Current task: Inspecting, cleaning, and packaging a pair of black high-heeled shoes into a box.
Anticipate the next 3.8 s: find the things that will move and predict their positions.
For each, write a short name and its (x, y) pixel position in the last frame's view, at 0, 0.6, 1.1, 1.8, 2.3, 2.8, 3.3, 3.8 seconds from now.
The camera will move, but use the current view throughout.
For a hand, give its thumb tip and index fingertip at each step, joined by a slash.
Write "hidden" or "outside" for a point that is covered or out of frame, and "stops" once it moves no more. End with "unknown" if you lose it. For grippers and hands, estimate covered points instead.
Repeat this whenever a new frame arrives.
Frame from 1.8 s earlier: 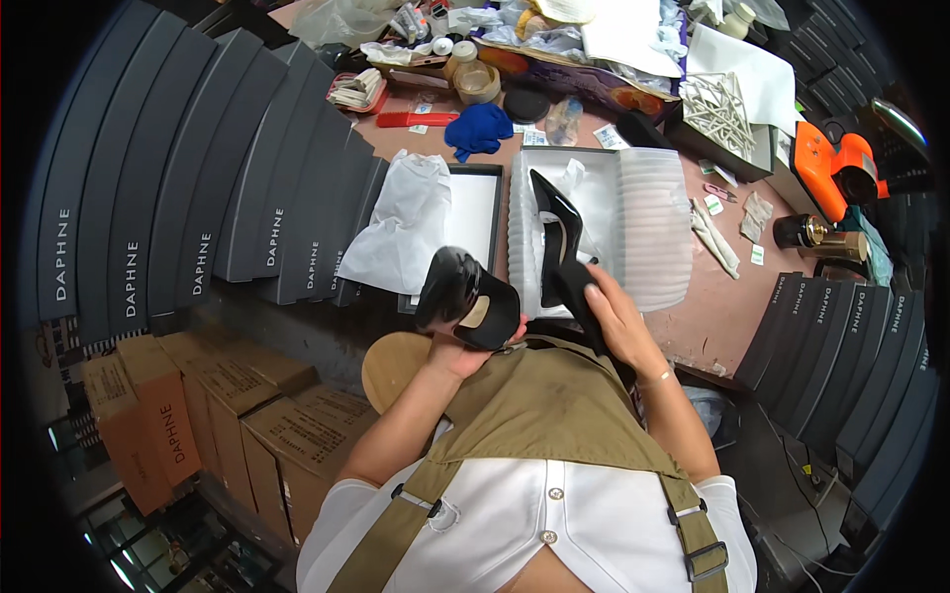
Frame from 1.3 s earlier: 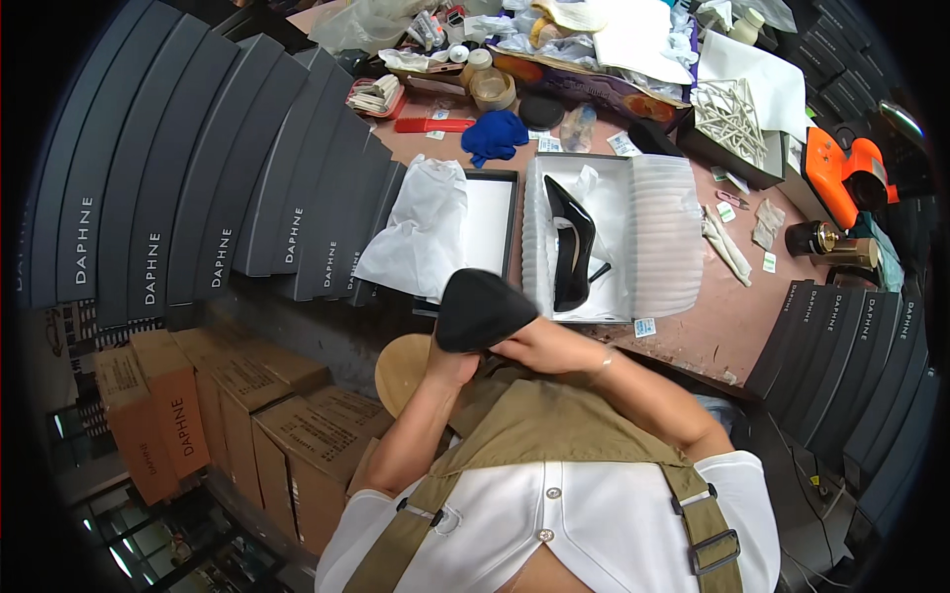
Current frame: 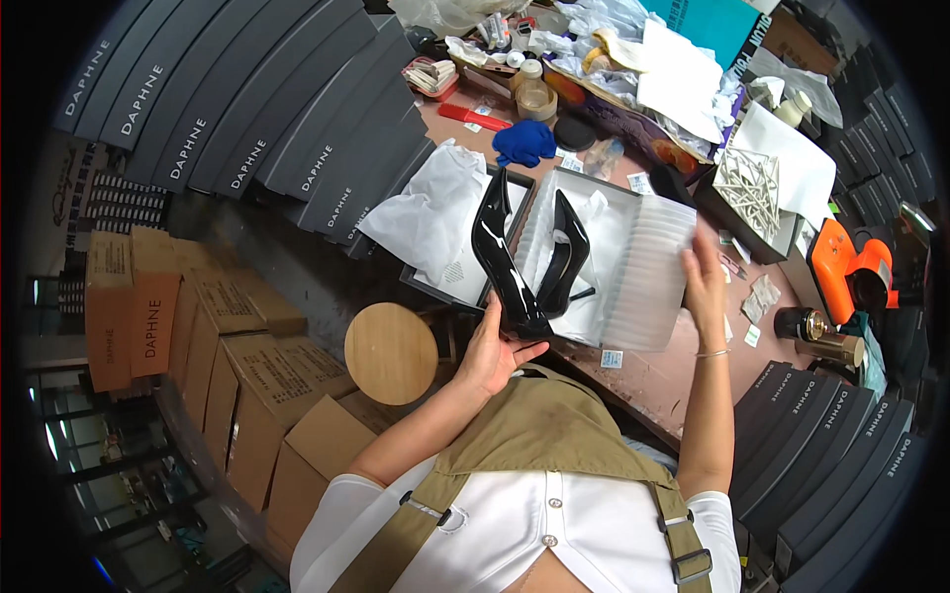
black high-heeled shoe: (502, 264) (524, 257) (485, 266) (496, 252) (501, 259) (486, 262) (525, 266) (628, 281)
left hand: (490, 293)/(526, 301) (451, 292)/(474, 286) (413, 227)/(443, 222) (425, 222)/(450, 228) (429, 219)/(457, 222) (461, 235)/(466, 204) (524, 269)/(512, 194) (612, 225)/(648, 242)
right hand: (683, 259)/(694, 237) (549, 319)/(535, 286) (563, 321)/(516, 281) (598, 279)/(549, 278) (594, 293)/(548, 291) (565, 319)/(517, 309) (569, 341)/(515, 324) (645, 346)/(629, 324)

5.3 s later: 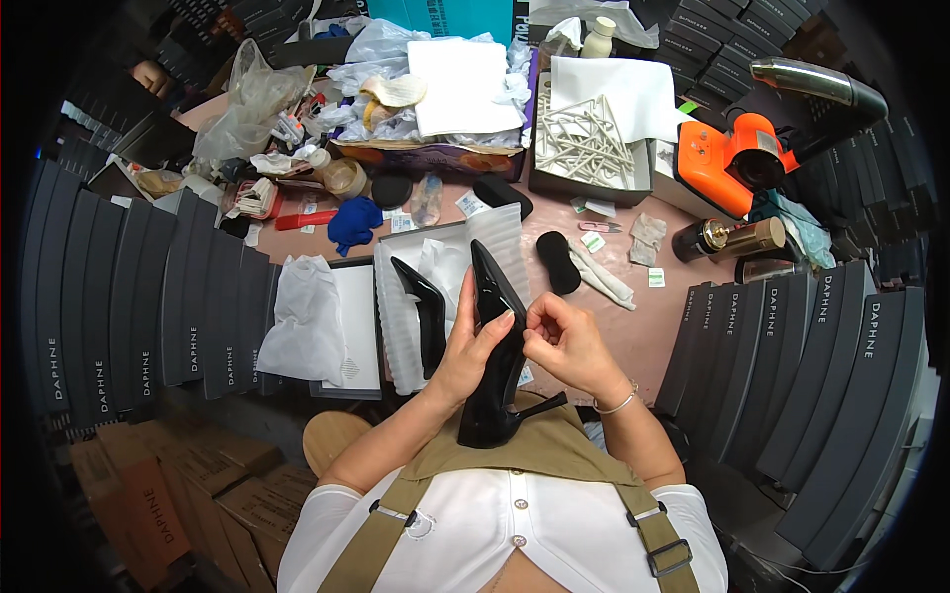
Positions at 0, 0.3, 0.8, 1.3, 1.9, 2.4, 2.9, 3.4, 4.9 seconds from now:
black high-heeled shoe: (497, 348) (493, 349) (490, 348) (486, 352) (487, 350) (451, 374) (413, 375) (416, 347) (419, 362)
black cleaning pad: (558, 262) (558, 262) (558, 262) (558, 262) (558, 262) (558, 262) (553, 249) (408, 380) (551, 279)
left hand: (507, 316)/(477, 271) (503, 316)/(472, 272) (499, 319)/(452, 276) (491, 320)/(439, 279) (445, 307)/(489, 300) (403, 343)/(476, 333) (414, 370)/(430, 343) (416, 351)/(414, 327) (409, 344)/(425, 337)
right hand: (527, 335)/(537, 329) (530, 338)/(533, 328) (521, 339)/(523, 328) (516, 337)/(522, 334) (534, 327)/(535, 333) (503, 399)/(490, 374) (556, 263)/(567, 242) (405, 378)/(399, 366) (539, 278)/(543, 241)

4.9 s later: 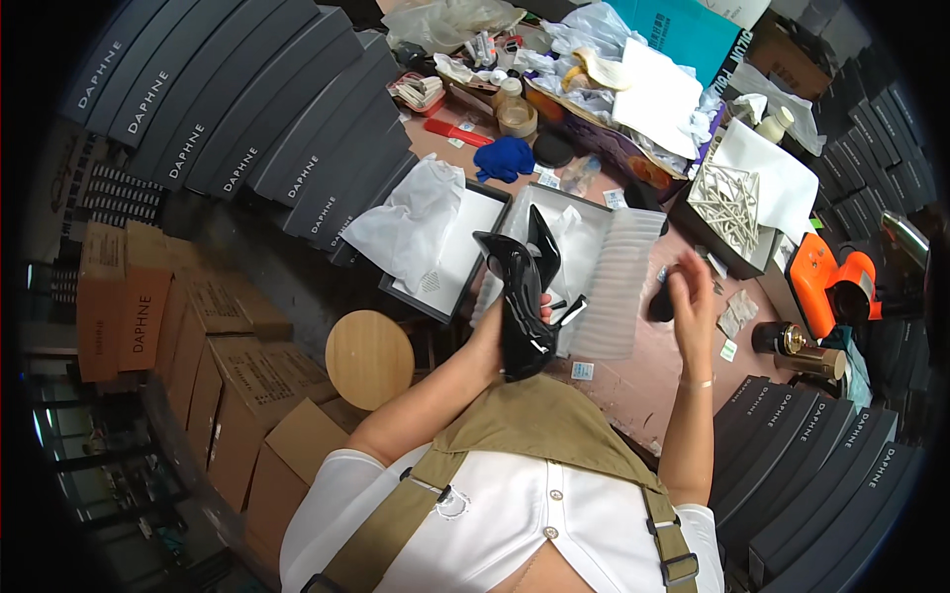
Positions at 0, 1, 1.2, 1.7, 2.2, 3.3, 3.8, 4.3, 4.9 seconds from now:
black high-heeled shoe: (521, 304) (501, 254) (506, 244) (505, 280) (498, 222) (536, 326) (610, 371) (544, 269) hidden
black high-heeled shoe: (543, 248) (543, 248) (543, 248) (543, 248) (543, 248) (543, 248) (545, 279) (481, 175) (472, 279)
white shoe dust bag: (410, 222) (445, 185) (437, 223) (448, 231) (485, 223) (530, 326) (600, 371) (542, 268) (537, 253)
white shoe dust bag: (570, 240) (570, 240) (570, 240) (570, 240) (570, 240) (570, 240) (570, 240) (546, 159) (490, 212)
left hand: (524, 283)/(537, 286) (434, 197)/(421, 192) (414, 238)/(418, 229) (444, 246)/(453, 223) (461, 320)/(489, 292) (492, 336)/(532, 281) (547, 250)/(561, 242) (448, 181)/(458, 168) (427, 217)/(434, 216)
right hand: (663, 290)/(678, 263) (576, 315)/(529, 296) (560, 264)/(528, 265) (560, 296)/(525, 293) (509, 260)/(506, 231) (546, 330)/(531, 318) (601, 393)/(598, 370) (526, 307)/(556, 281) (508, 342)/(507, 298)

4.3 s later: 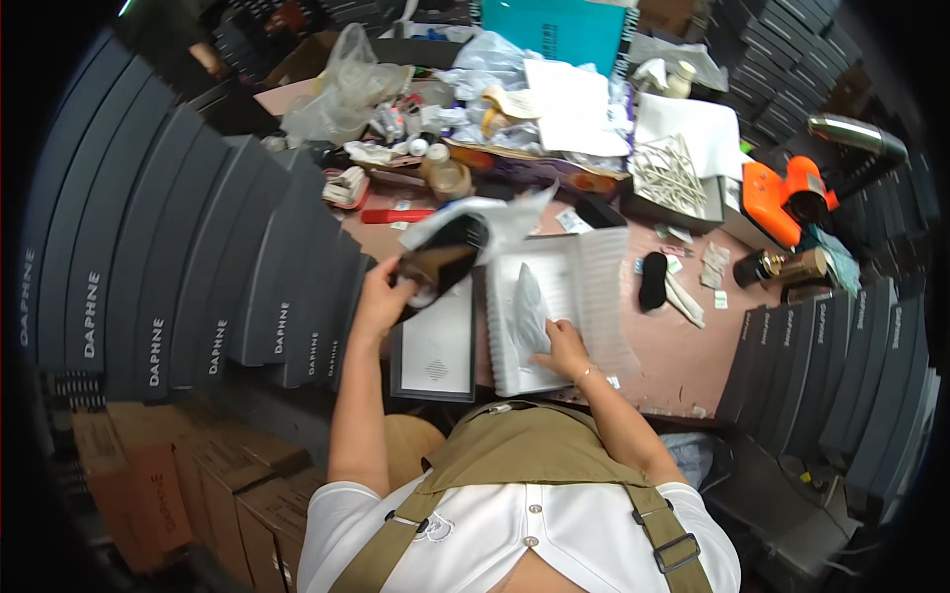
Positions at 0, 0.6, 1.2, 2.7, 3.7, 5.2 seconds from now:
black high-heeled shoe: (441, 261) (473, 362) (510, 361) (610, 317) hidden hidden
white shoe dust bag: (497, 222) (460, 289) (456, 275) (606, 310) (686, 340) (692, 330)
left hand: (414, 280)/(416, 263) (404, 319)/(409, 314) (432, 298)/(421, 266) (581, 420)/(588, 416) (486, 372)/(492, 378) (545, 330)/(548, 298)
right hand: (531, 356)/(545, 320) (539, 400)/(519, 363) (594, 388)/(555, 380) (579, 366)/(595, 335) (536, 350)/(541, 323) (681, 352)/(679, 343)

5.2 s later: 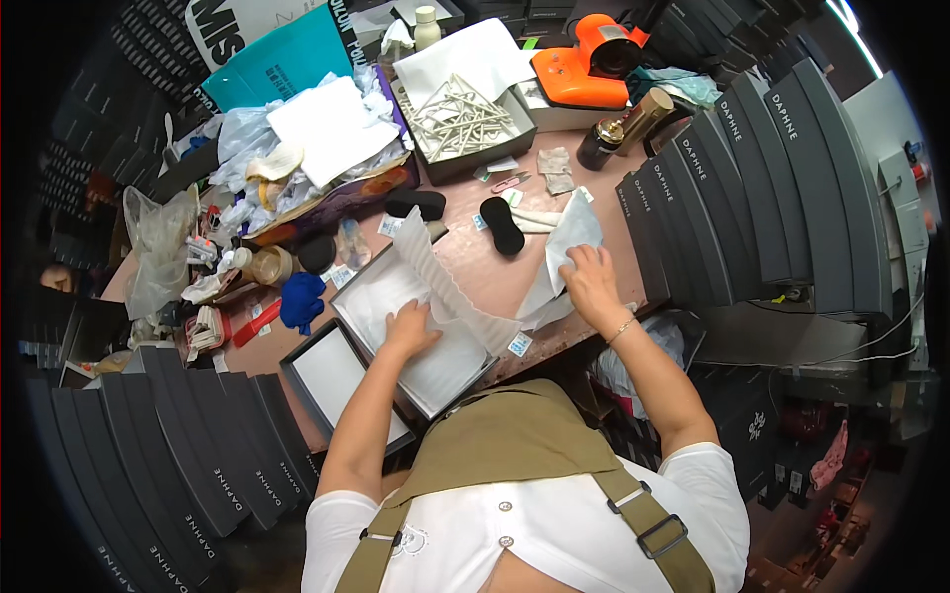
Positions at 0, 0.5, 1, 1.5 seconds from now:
white shoe dust bag: (568, 249) (499, 277) (378, 323) (419, 310)
ribbed white foam sheet: (445, 289) (405, 300) stops
left hand: (437, 333)/(423, 303) (449, 319)/(488, 308) (358, 342)/(319, 324) (432, 313)/(389, 295)
right hand: (570, 277)/(563, 269) (497, 367)/(439, 356) (452, 360)/(439, 322) (477, 373)/(468, 361)

